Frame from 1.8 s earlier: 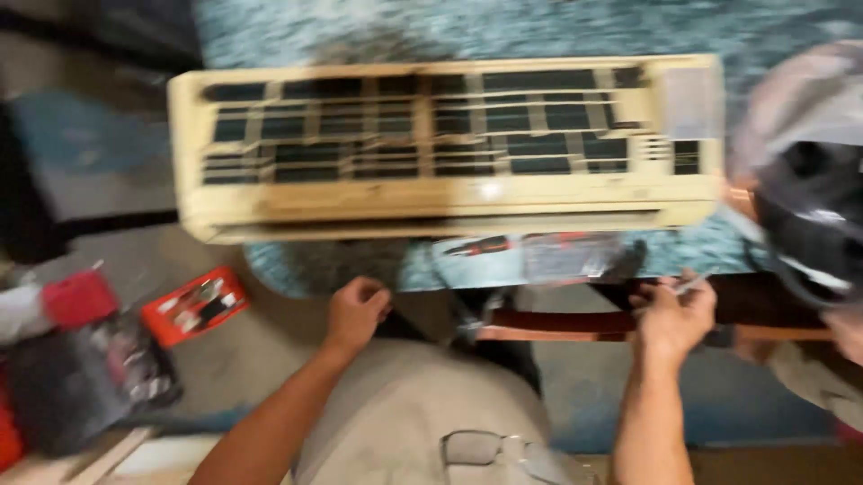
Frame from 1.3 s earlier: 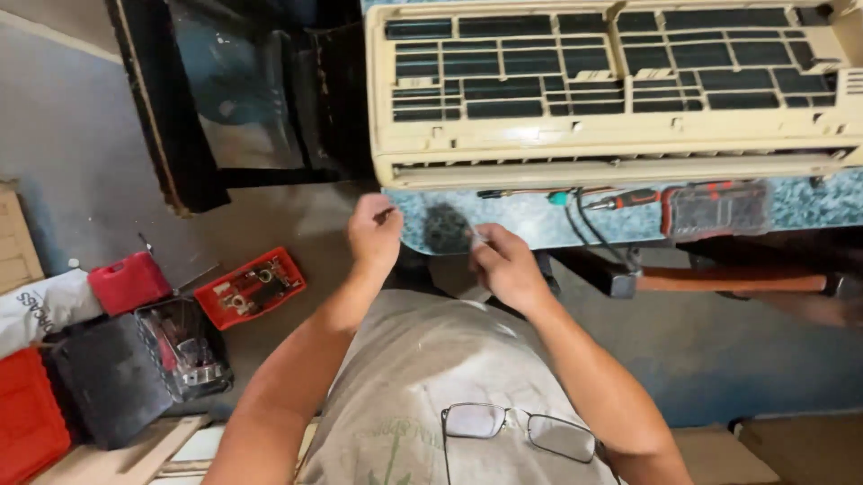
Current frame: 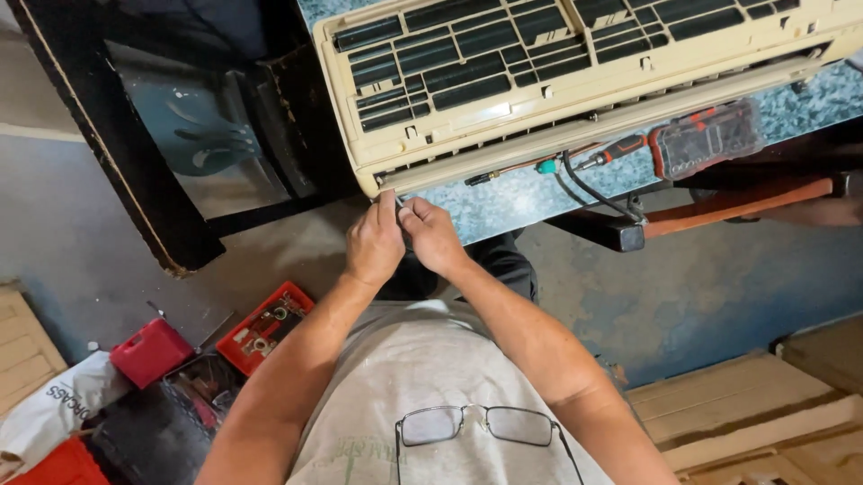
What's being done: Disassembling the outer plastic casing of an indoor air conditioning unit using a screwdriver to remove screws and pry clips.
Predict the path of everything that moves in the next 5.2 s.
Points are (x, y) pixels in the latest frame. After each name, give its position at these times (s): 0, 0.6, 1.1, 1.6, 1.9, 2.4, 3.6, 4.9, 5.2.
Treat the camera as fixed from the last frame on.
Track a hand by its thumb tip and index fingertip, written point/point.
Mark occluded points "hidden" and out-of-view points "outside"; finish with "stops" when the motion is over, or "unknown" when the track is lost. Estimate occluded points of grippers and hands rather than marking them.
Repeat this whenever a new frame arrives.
slim metal screwdriver tool: (402, 205) (401, 203) (403, 204) (404, 204) (401, 201) (402, 205) (401, 215) (442, 189) (435, 199)
left hand: (399, 211)/(387, 188) (401, 207)/(387, 187) (390, 214)/(388, 189) (387, 214)/(387, 188) (392, 211)/(385, 186) (390, 195)/(388, 195) (388, 193)/(385, 207) (392, 186)/(391, 193) (389, 187)/(393, 187)
right hand: (405, 213)/(398, 221) (403, 210)/(397, 214) (403, 209)/(405, 212) (403, 211)/(408, 211) (400, 208)/(405, 207) (403, 211)/(408, 210) (403, 221)/(401, 233) (442, 199)/(439, 184) (436, 210)/(439, 194)

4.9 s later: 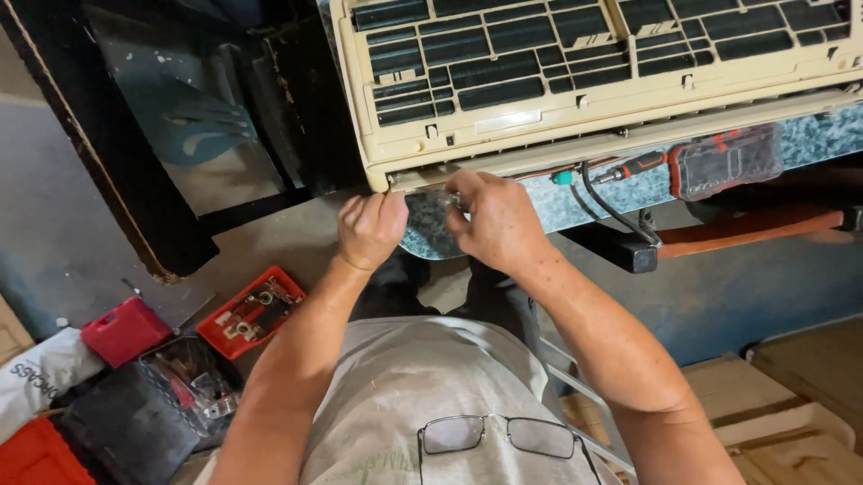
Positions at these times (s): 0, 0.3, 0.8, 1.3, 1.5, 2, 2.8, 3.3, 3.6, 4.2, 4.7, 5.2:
slim metal screwdriver tool: (452, 199) (443, 210) (426, 208) (425, 211) (433, 215) (425, 214) (411, 212) (395, 216) (387, 214) (437, 234) (416, 181) (434, 177)
left hand: (397, 193)/(395, 199) (394, 193)/(397, 192) (377, 207)/(396, 184) (374, 215)/(393, 187) (374, 219)/(391, 188) (374, 219)/(391, 180) (371, 217)/(395, 181) (365, 230)/(399, 187) (369, 228)/(398, 186) (388, 232)/(399, 191) (398, 233)/(399, 185) (409, 238)/(402, 184)
right hand: (452, 211)/(449, 194) (443, 221)/(448, 204) (427, 223)/(438, 218) (431, 229)/(432, 219) (432, 228)/(434, 212) (427, 224)/(430, 215) (416, 224)/(412, 226) (396, 231)/(387, 241) (390, 228)/(382, 240) (426, 242)/(441, 244) (411, 198)/(409, 199) (413, 187)/(409, 191)

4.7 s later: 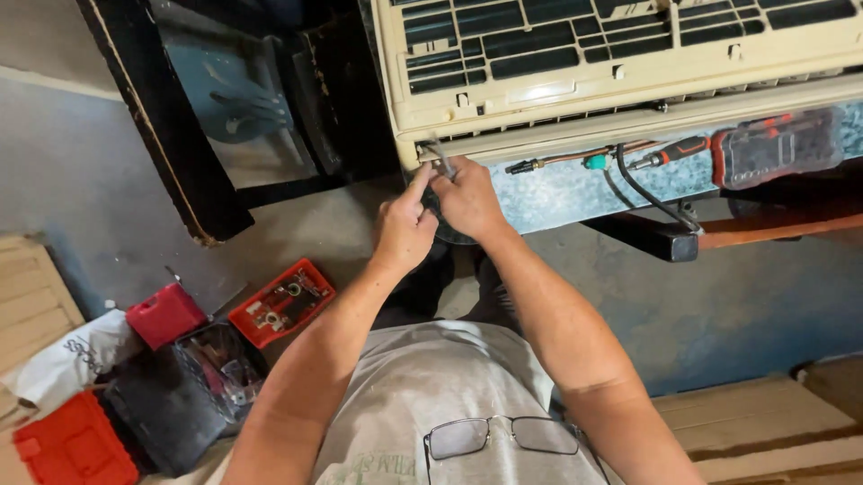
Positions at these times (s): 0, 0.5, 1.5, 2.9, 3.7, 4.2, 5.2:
cream air conditioner indoor unit: (667, 40) (667, 40) (667, 40) (659, 38) (675, 26) (665, 19) (652, 48)
slim metal screwdriver tool: (445, 163) (463, 158) (804, 193) outside outside (686, 174) (763, 126)
left hand: (426, 214)/(428, 164) (437, 218)/(431, 164) (604, 256)/(639, 231) (446, 160)/(408, 148) (417, 171)/(412, 185) (416, 163)/(392, 159) (432, 155)/(397, 137)
right hand: (440, 179)/(437, 181) (442, 168)/(438, 172) (746, 197)/(750, 201) outside outside (686, 197)/(695, 183) (747, 122)/(749, 110)

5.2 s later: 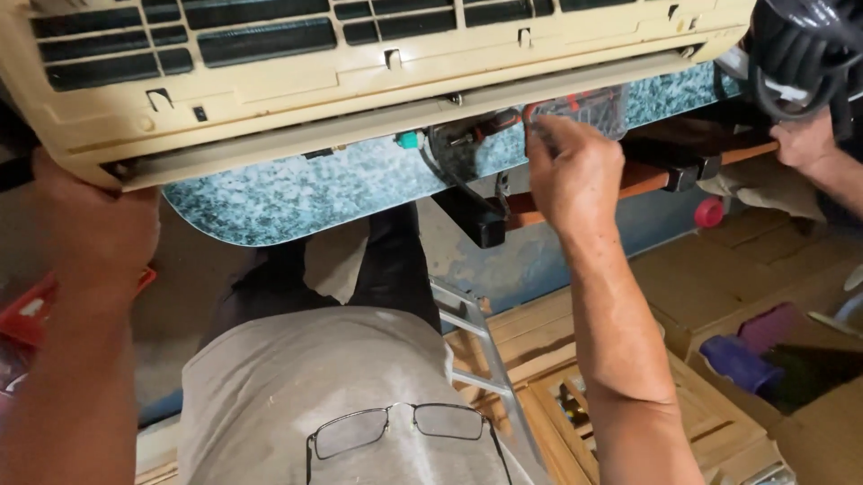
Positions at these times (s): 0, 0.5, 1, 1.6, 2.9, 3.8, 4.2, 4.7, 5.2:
cream air conditioner indoor unit: (431, 34) (423, 68) (431, 67) (415, 105) (439, 83) (443, 58) (443, 58) (452, 19) (451, 16)
slim metal screwdriver tool: (546, 139) (446, 171) (251, 215) (223, 217) hidden (201, 190) (208, 174) (207, 177) (188, 191)
left hand: (162, 164)/(85, 142) (165, 149)/(99, 109) (121, 181)/(125, 180) (148, 178)/(111, 204) (148, 171)/(127, 187) (124, 194)/(134, 188) (34, 134)/(110, 165) (82, 128)/(111, 158) (58, 124)/(104, 161)
right hand: (533, 133)/(536, 118) (458, 183)/(460, 166) (268, 239)/(273, 227) (232, 231)/(239, 231) (233, 207)/(236, 209) (219, 217)/(216, 192) (233, 209)/(242, 210) (223, 200)/(233, 196) (202, 214)/(200, 186)

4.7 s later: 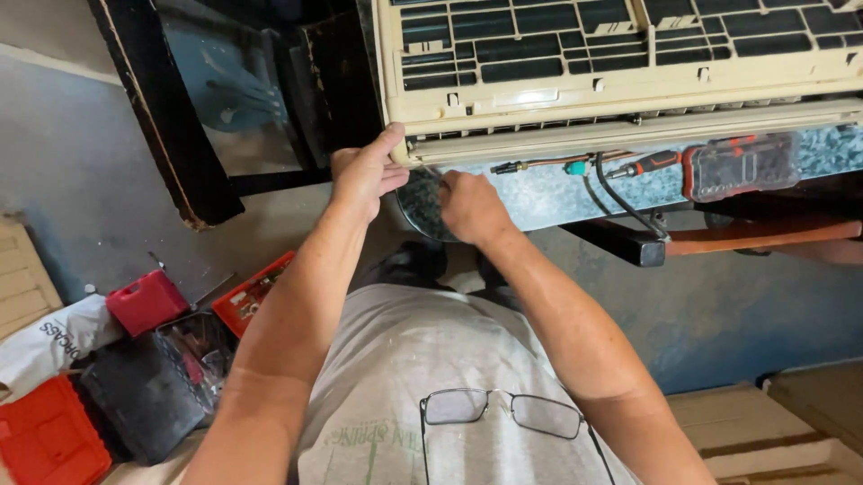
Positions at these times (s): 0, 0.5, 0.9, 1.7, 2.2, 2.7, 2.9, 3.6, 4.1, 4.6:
cream air conditioner indoor unit: (647, 54) (649, 50) (654, 51) (651, 54) (648, 64) (679, 67) (664, 75) (636, 35) (671, 21) (620, 49)
slim metal screwdriver tool: (436, 174) (421, 182) (431, 184) (555, 160) (537, 178) (527, 162) (541, 173) outside outside outside
left hand: (403, 122)/(392, 153) (396, 117)/(389, 154) (394, 112)/(387, 143) (391, 121)/(378, 142) (383, 119)/(369, 142) (400, 98)/(396, 125) (381, 120)/(371, 139) (349, 98)/(356, 96) (372, 86)/(365, 113) (376, 78)/(389, 101)
right hand: (444, 188)/(445, 191) (426, 198)/(427, 181) (437, 201)/(434, 188) (560, 173)/(561, 178) (541, 189)/(539, 180) (526, 178)/(528, 166) (542, 182)/(541, 175) outside outside outside

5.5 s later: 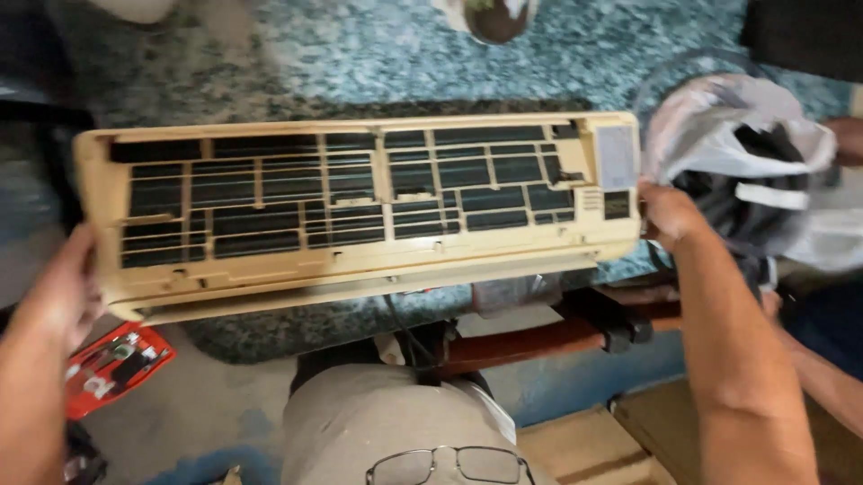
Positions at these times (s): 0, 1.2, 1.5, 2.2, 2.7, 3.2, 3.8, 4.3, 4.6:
cream air conditioner indoor unit: (378, 209) (412, 192) (398, 203) (409, 261) (421, 281) (434, 300) (427, 304) (377, 346) (378, 346)
slim metal screwdriver tool: hidden hidden hidden hidden hidden hidden (722, 294) (709, 329) (412, 328)
left hand: (97, 227)/(116, 243) (71, 159)/(79, 168) (49, 218)/(32, 182) (108, 330)/(53, 290) (157, 384)/(10, 325) (205, 420)/(88, 380) (284, 419)/(218, 345) (288, 395)/(224, 333) (289, 396)/(218, 334)

